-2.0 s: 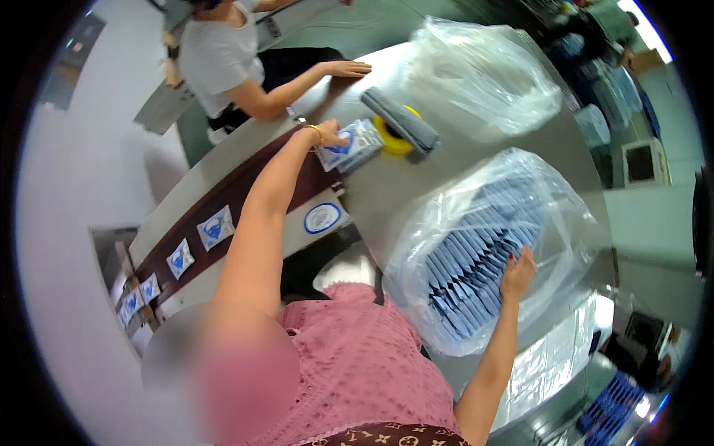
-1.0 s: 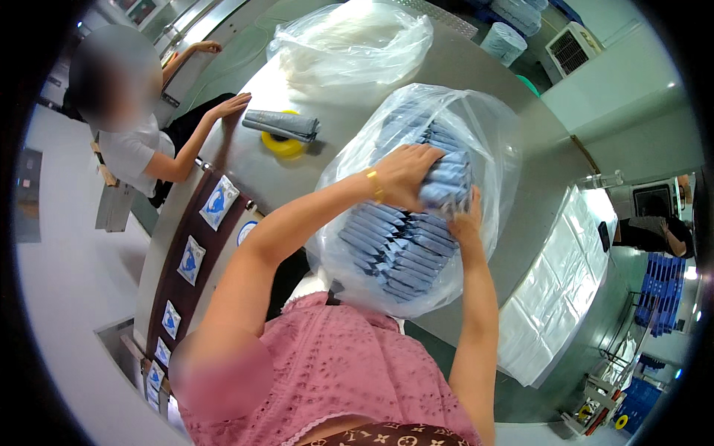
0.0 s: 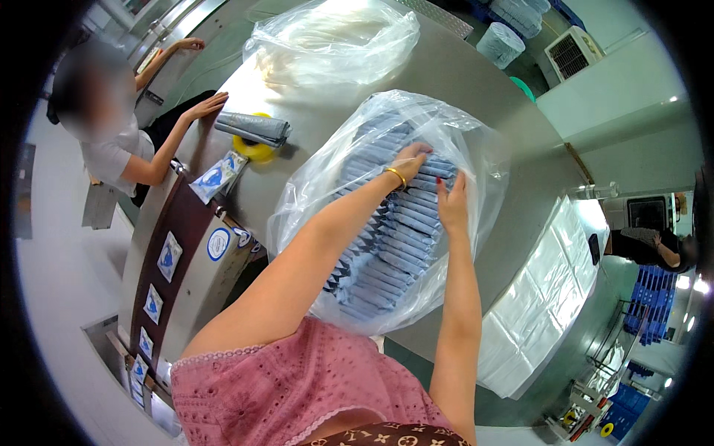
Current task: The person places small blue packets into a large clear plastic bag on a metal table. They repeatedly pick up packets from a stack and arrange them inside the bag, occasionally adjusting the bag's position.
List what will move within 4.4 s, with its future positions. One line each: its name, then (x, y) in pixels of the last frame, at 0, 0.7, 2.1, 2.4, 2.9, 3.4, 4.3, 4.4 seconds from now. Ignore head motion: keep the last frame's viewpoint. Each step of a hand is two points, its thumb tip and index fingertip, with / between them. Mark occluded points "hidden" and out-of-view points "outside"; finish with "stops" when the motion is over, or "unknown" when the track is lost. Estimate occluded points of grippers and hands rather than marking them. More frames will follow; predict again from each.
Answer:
large clear plastic bag of blue packets: (390, 212) (380, 213) (390, 212) (390, 212) (390, 212) (390, 212) (398, 199) (392, 201)
stack of small blue packets: (226, 173) (226, 173) (241, 169) (258, 186) (339, 212) (421, 143) (444, 145) (444, 144)
left hand: (426, 155)/(430, 152) (293, 214)/(299, 204) (244, 172)/(238, 170) (261, 195)/(252, 167) (321, 241)/(352, 202) (416, 138)/(410, 124) (441, 128)/(444, 123) (446, 135)/(447, 127)
right hand: (444, 179)/(457, 165) (433, 171)/(447, 156) (444, 177)/(458, 163) (438, 177)/(453, 164) (433, 174)/(441, 160) (446, 145)/(462, 128) (494, 120)/(493, 117) (495, 120)/(495, 113)

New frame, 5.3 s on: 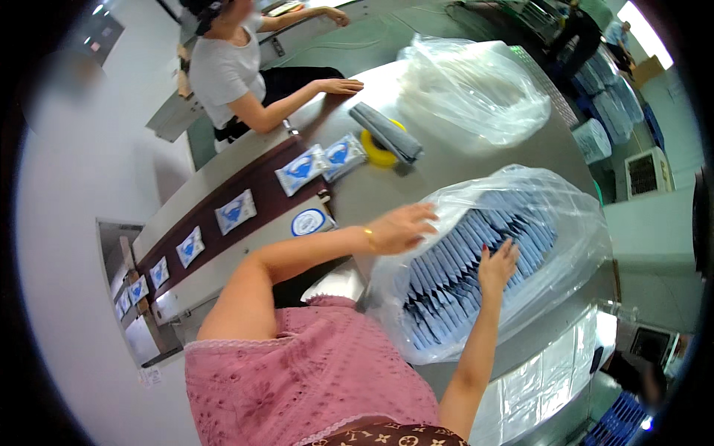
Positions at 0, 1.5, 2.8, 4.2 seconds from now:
stack of small blue packets: (343, 156) (387, 182) (491, 218) hidden
left hand: (416, 242)/(431, 232) (383, 204)/(393, 163) (481, 248)/(511, 232) (313, 164)/(311, 153)
right hand: (487, 248)/(511, 238) (485, 253)/(508, 248) (481, 261)/(502, 252) (493, 266)/(509, 255)

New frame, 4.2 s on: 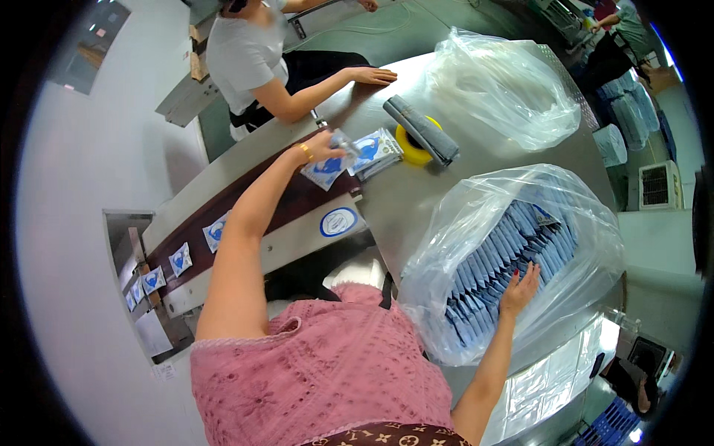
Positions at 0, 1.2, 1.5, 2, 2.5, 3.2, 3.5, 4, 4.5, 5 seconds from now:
stack of small blue packets: (374, 153) (529, 249) (532, 218) (528, 223) hidden hidden hidden hidden hidden hidden
stack of small blue packets: hidden hidden (372, 156) (372, 156) (372, 156) (372, 156) (372, 156) (361, 149) (397, 211) (523, 257)
left hand: (342, 157)/(337, 146) (506, 253)/(539, 226) (517, 226)/(549, 212) (516, 233)/(539, 197) (471, 248)/(496, 232) (241, 224)/(233, 201) (267, 211)/(266, 194) (365, 151)/(359, 145) (383, 219)/(404, 193) (499, 266)/(535, 235)
right hand: (517, 272)/(533, 263) (509, 268)/(527, 260) (509, 266)/(527, 259) (509, 269)/(527, 261) (514, 268)/(529, 261) (519, 269)/(532, 260) (518, 270)/(532, 261) (517, 273)/(531, 264) (512, 271)/(529, 262) (509, 289)/(527, 281)

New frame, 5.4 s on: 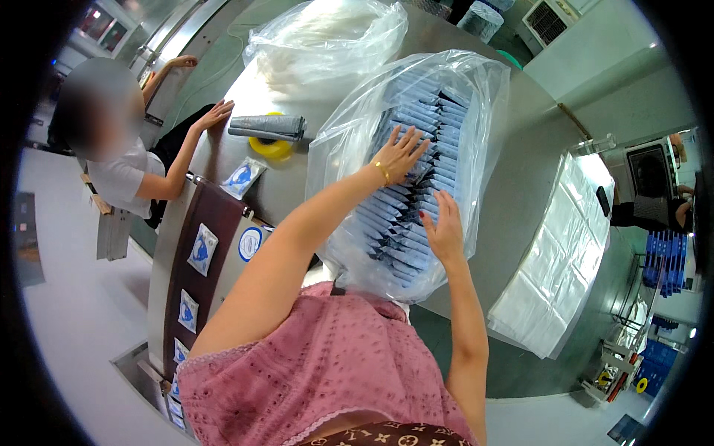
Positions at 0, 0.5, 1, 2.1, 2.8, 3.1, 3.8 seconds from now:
stack of small blue packets: (243, 177) (243, 177) (243, 177) (243, 177) (256, 178) (285, 192) (391, 188)
left hand: (406, 166)/(425, 140) (361, 276)/(337, 266) (367, 265)/(372, 257) (213, 263)/(204, 258) (270, 186)/(254, 174) (290, 210)/(284, 176) (386, 204)/(402, 177)
right hand: (422, 214)/(437, 192) (399, 174)/(413, 138) (404, 174)/(418, 139) (412, 176)/(422, 140) (408, 178)/(420, 141) (405, 176)/(421, 141) (415, 213)/(429, 186)

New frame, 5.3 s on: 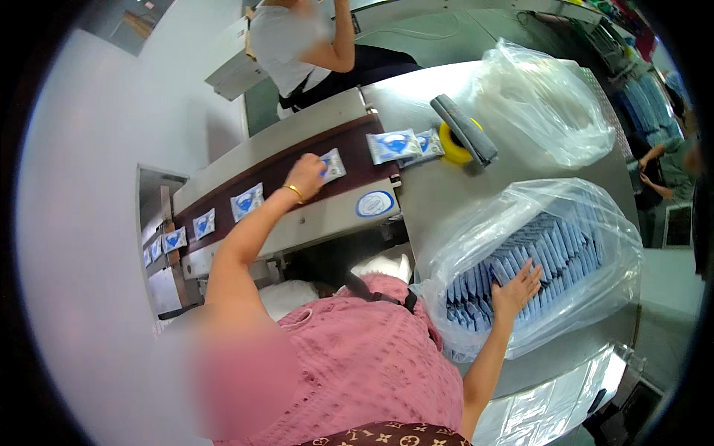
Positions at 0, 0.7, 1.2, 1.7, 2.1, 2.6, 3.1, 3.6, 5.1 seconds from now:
stack of small blue packets: (419, 147) (419, 147) (420, 144) (447, 202) (527, 295) (494, 287) hidden hidden hidden
left hand: (321, 180)/(322, 172) (322, 183)/(318, 171) (418, 153)/(409, 149) (426, 213)/(441, 184) (478, 302)/(518, 264) (469, 297)/(492, 290) (417, 299)/(415, 294) (423, 301)/(431, 299) (415, 148)/(406, 139)
right hand: (499, 283)/(534, 260) (500, 284)/(534, 261) (498, 285)/(532, 263) (495, 283)/(531, 262) (521, 292)/(545, 286) (496, 290)/(514, 279) (466, 291)/(501, 263) (466, 289)/(506, 267) (465, 293)/(504, 270)

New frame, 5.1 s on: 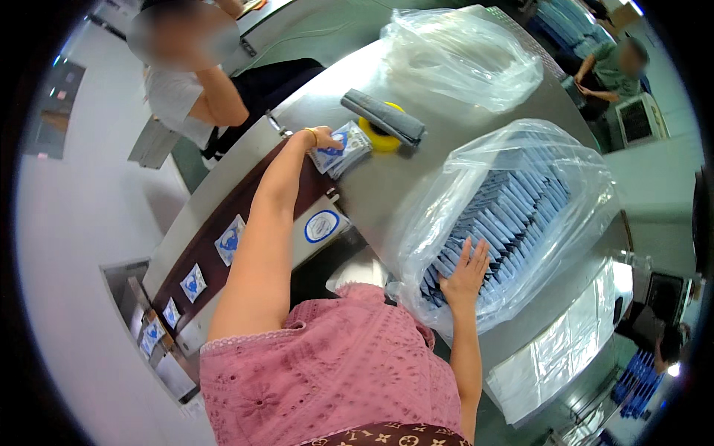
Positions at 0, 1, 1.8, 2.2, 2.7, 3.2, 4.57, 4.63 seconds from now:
large clear plastic bag of blue packets: (500, 225) (500, 225) (500, 243) (495, 233) (507, 241) (509, 248) (503, 245) (503, 245)
stack of small blue packets: (341, 149) (474, 293) (437, 291) (430, 295) hidden hidden hidden hidden
stack of small blue packets: hidden hidden (349, 160) (349, 160) (349, 160) (349, 160) (364, 174) (370, 179)
left hand: (342, 152)/(330, 145) (434, 305)/(476, 263) (426, 289)/(451, 273) (416, 258)/(416, 229) (421, 266)/(432, 246) (430, 279)/(431, 260) (355, 177)/(349, 149) (360, 190)/(361, 157)
right hand: (442, 274)/(471, 240) (452, 273)/(475, 246) (419, 337)/(420, 334) (426, 307)/(445, 284) (418, 299)/(434, 268) (482, 340)/(503, 320) (526, 331)/(543, 328) (523, 332)/(543, 331)

